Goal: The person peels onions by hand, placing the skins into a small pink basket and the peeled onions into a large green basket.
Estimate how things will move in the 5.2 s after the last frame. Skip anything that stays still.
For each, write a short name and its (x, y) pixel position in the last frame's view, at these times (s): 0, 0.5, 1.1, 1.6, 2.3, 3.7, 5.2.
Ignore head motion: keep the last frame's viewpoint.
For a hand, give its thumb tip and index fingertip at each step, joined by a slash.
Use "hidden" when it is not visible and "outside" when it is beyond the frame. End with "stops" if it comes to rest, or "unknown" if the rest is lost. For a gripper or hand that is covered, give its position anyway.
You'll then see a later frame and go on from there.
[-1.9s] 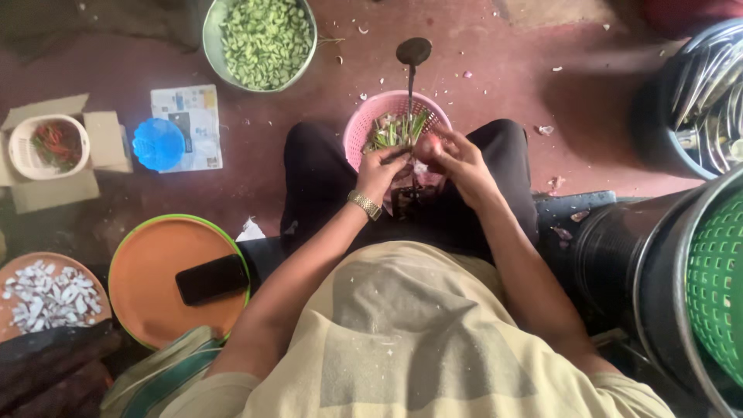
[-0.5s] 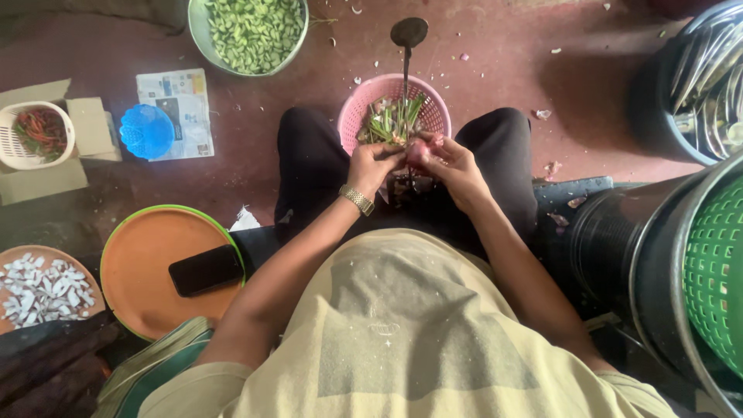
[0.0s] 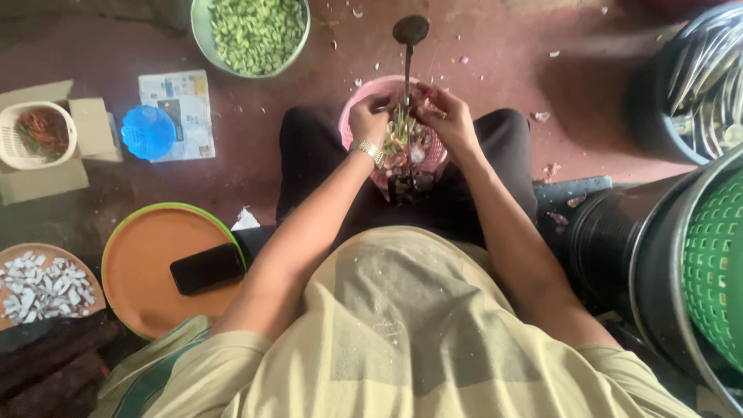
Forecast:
red onion: (418, 102) (421, 147) (432, 140) (420, 144) (421, 153) (429, 145) (430, 139)
left hand: (393, 109)/(392, 103) (414, 160)/(412, 139) (402, 148)/(400, 141) (408, 155)/(406, 141) (419, 166)/(408, 160) (420, 151)/(424, 132) (412, 140)/(406, 139)
right hand: (418, 111)/(417, 84) (423, 163)/(422, 139) (442, 146)/(450, 126) (423, 156)/(430, 127) (430, 148)/(425, 138) (426, 155)/(435, 136) (432, 148)/(444, 136)

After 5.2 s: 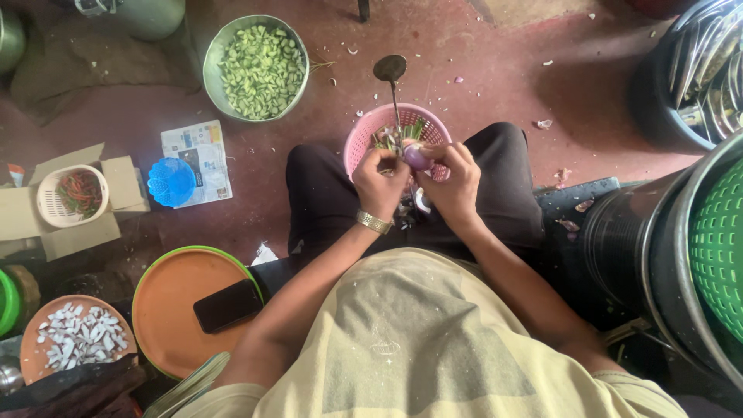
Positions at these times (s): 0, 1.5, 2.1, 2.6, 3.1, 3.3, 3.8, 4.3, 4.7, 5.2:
red onion: (417, 157) (417, 175) (424, 171) (429, 169) (439, 152) (428, 159) (416, 168) (420, 162) (424, 168) (416, 172)
left hand: (401, 160)/(396, 159) (426, 189)/(410, 172) (428, 182)/(419, 164) (425, 190)/(416, 185) (421, 177)/(419, 173) (413, 168)/(409, 151) (406, 174)/(409, 152) (408, 170)/(404, 160) (394, 174)/(384, 178) (419, 185)/(409, 168)
right hand: (420, 166)/(427, 153) (427, 163)/(416, 165) (433, 157)/(424, 160) (439, 153)/(428, 155) (444, 149)/(442, 136) (423, 171)/(428, 144) (415, 179)/(418, 154) (418, 173)/(424, 147) (422, 178)/(425, 154) (428, 159)/(418, 159)

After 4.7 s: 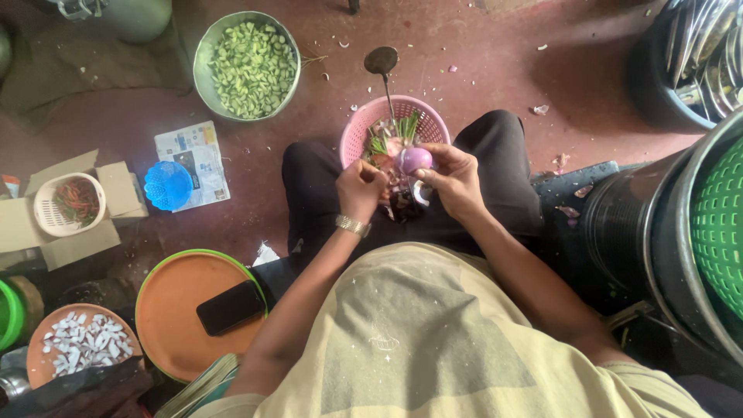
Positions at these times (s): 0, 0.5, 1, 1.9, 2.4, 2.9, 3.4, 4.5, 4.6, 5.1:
red onion: (417, 161) (409, 166) (435, 147) (641, 181) outside stops
red onion: hidden hidden hidden hidden outside (427, 144) (406, 156) (409, 163) (409, 163) (412, 144)
left hand: (387, 169)/(378, 173) (412, 179)/(402, 161) (428, 199)/(422, 195) (363, 175)/(358, 159) (360, 172)/(355, 158) (389, 162)/(389, 153) (389, 166)/(391, 158) (398, 170)/(397, 160) (396, 167)/(395, 158) (383, 149)/(380, 135)
right hand: (416, 171)/(417, 147) (420, 152)/(410, 152) (451, 141)/(447, 142) outside outside (425, 145)/(428, 127) (410, 171)/(405, 140) (413, 171)/(409, 145) (411, 173)/(408, 143) (414, 151)/(411, 132)

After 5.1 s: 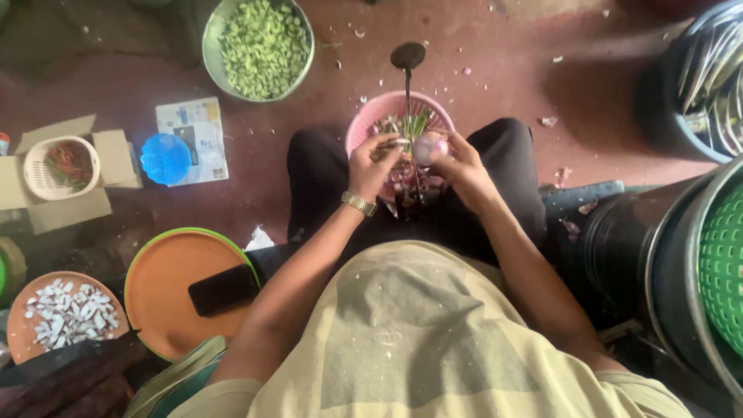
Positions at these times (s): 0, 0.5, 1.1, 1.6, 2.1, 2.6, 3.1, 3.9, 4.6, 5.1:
red onion: (430, 149) (425, 170) (424, 169) (426, 168) (433, 166) (424, 167) (704, 285) hidden hidden hidden
left hand: (398, 150)/(396, 136) (402, 169)/(407, 161) (420, 178)/(418, 155) (407, 169)/(399, 170) (412, 173)/(413, 159) (380, 168)/(376, 161) (362, 165)/(364, 158) (374, 179)/(378, 172) (407, 185)/(405, 174) (406, 190)/(405, 183)
right hand: (431, 156)/(429, 136) (422, 183)/(428, 156) (428, 181)/(436, 157) (423, 181)/(436, 155) (431, 183)/(441, 147) (428, 185)/(432, 154) (645, 290)/(689, 277) outside (426, 183)/(423, 166) (422, 200)/(418, 174)

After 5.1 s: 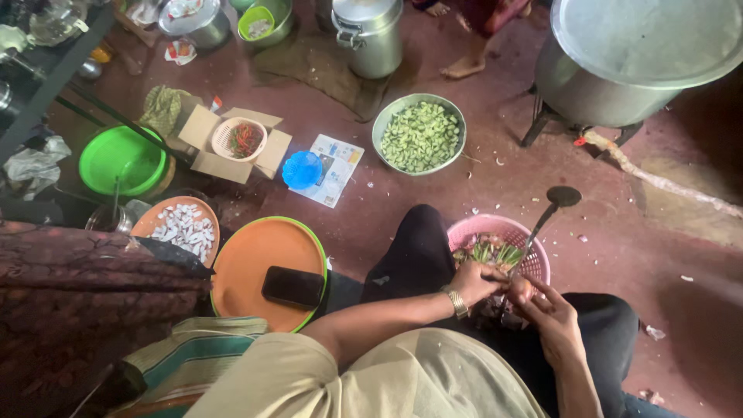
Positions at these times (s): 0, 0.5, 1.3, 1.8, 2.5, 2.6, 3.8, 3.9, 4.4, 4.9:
red onion: (520, 289) (540, 275) (545, 272) (529, 276) (550, 266) (557, 272) (543, 281) (544, 280) (553, 278) (548, 283)
left hand: (504, 286)/(505, 279) (515, 265)/(520, 261) (498, 272)/(500, 263) (512, 276)/(512, 270) (514, 257)/(513, 244) (524, 280)/(521, 267) (533, 275)/(536, 265) (528, 273)/(534, 264) (511, 276)/(504, 269) (533, 275)/(533, 268)
right hand: (522, 298)/(526, 276) (534, 279)/(547, 262) (538, 282)/(552, 257) (531, 287)/(537, 264) (540, 274)/(546, 257) (548, 279)/(559, 265) (532, 290)/(545, 271) (532, 291)/(546, 273) (542, 287)/(560, 273) (541, 286)/(554, 273)

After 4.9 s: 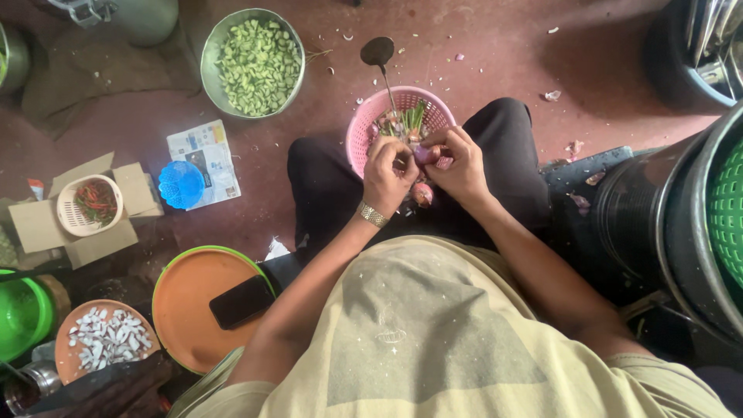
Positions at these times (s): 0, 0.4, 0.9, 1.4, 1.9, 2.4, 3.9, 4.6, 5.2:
red onion: (427, 154) (430, 148) (429, 147) (424, 152) (430, 145) (429, 151) (425, 160) (429, 182) (430, 170)
left hand: (411, 156)/(406, 151) (411, 158)/(405, 152) (403, 155)/(396, 154) (413, 158)/(414, 141) (409, 158)/(409, 138) (418, 162)/(416, 138) (413, 161)/(409, 155) (391, 154)/(386, 155) (415, 169)/(419, 148)
right hand: (425, 160)/(426, 143) (423, 157)/(435, 138) (425, 160)/(436, 137) (425, 163)/(431, 143) (427, 160)/(436, 132) (440, 140)/(429, 137) (432, 151)/(432, 147) (438, 171)/(416, 168) (435, 154)/(428, 151)

